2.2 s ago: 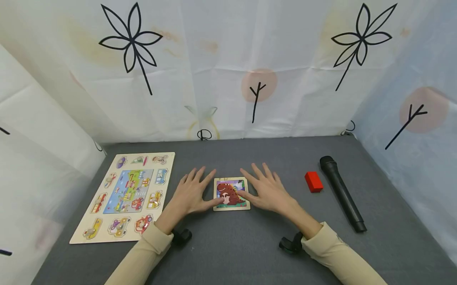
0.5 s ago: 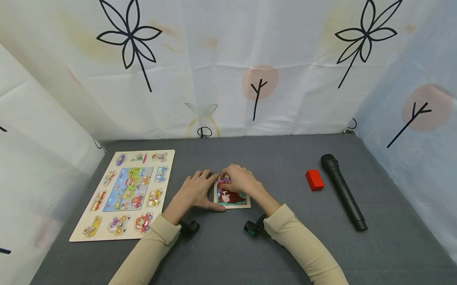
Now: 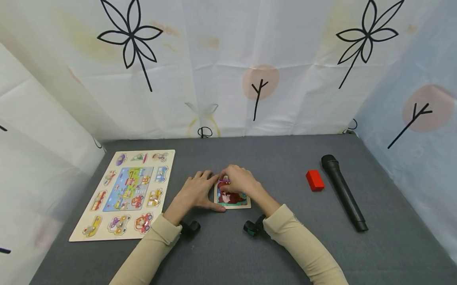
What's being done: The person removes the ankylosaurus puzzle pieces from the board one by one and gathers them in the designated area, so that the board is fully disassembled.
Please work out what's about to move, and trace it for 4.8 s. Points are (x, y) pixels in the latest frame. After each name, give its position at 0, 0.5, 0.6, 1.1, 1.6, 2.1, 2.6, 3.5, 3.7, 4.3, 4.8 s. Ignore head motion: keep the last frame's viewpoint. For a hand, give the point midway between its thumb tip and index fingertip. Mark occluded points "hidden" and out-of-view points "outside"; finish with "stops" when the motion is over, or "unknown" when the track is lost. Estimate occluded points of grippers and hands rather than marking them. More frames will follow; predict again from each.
purple and red corner puzzle piece: (223, 181) (222, 181) (222, 181) (222, 181) (222, 181) (222, 182) (222, 181) (221, 182) (220, 181) (223, 179) (243, 172)
right hand: (218, 185) (218, 186) (218, 186) (218, 184) (218, 184) (219, 183) (220, 183) (221, 182) (220, 182) (222, 180) (241, 174)

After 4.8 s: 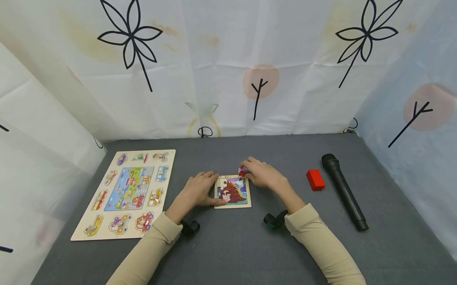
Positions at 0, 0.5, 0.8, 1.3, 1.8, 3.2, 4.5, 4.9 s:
purple and red corner puzzle piece: (243, 172) (255, 171) stops
right hand: (241, 173) (253, 171) (256, 170) (256, 170) (255, 169) (223, 187) stops

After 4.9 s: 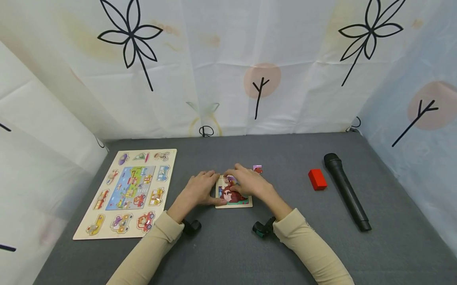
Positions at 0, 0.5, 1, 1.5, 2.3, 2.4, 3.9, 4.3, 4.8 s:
purple and red edge puzzle piece: (231, 180) (233, 182) (235, 182) (234, 181) (252, 172) (257, 170) (270, 167) stops
right hand: (225, 185) (227, 185) (228, 187) (229, 187) (248, 176) (253, 174) (267, 169) (260, 168) (244, 173)

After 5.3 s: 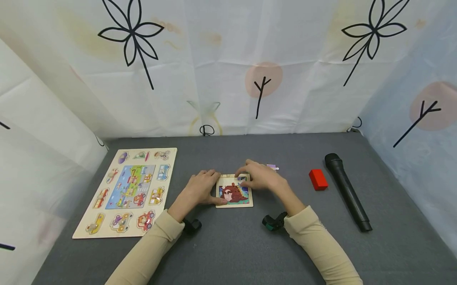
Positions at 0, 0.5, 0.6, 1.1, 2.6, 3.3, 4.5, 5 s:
purple and green corner puzzle piece: (242, 180) (242, 181) (242, 181) (243, 181) (242, 178) (247, 176) (271, 166) (271, 167)
right hand: (237, 183) (237, 187) (237, 187) (238, 188) (238, 184) (243, 178) (269, 167) (270, 167)

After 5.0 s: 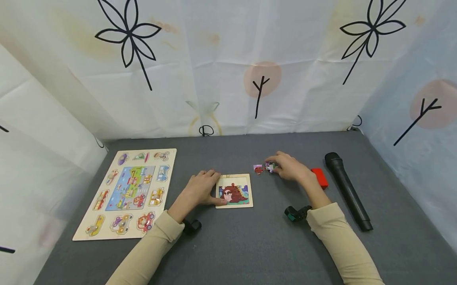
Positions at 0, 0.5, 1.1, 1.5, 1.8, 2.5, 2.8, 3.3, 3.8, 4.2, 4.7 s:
purple and green corner puzzle piece: (271, 167) (280, 165) stops
right hand: (269, 166) (279, 165) (281, 166) (278, 167) (269, 168) (241, 178) (228, 183) (218, 195) stops

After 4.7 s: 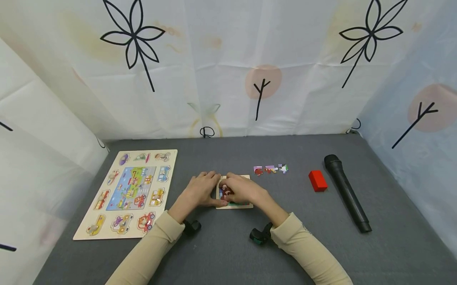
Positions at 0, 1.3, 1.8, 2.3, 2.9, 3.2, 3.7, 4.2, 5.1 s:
blue and red edge puzzle piece: (224, 190) (224, 190) (227, 187) (245, 183) (259, 181) (260, 181) (260, 181) (259, 181) hidden
right hand: (221, 196) (220, 194) (224, 190) (242, 185) (257, 183) (257, 182) (257, 182) (254, 182) (228, 191)

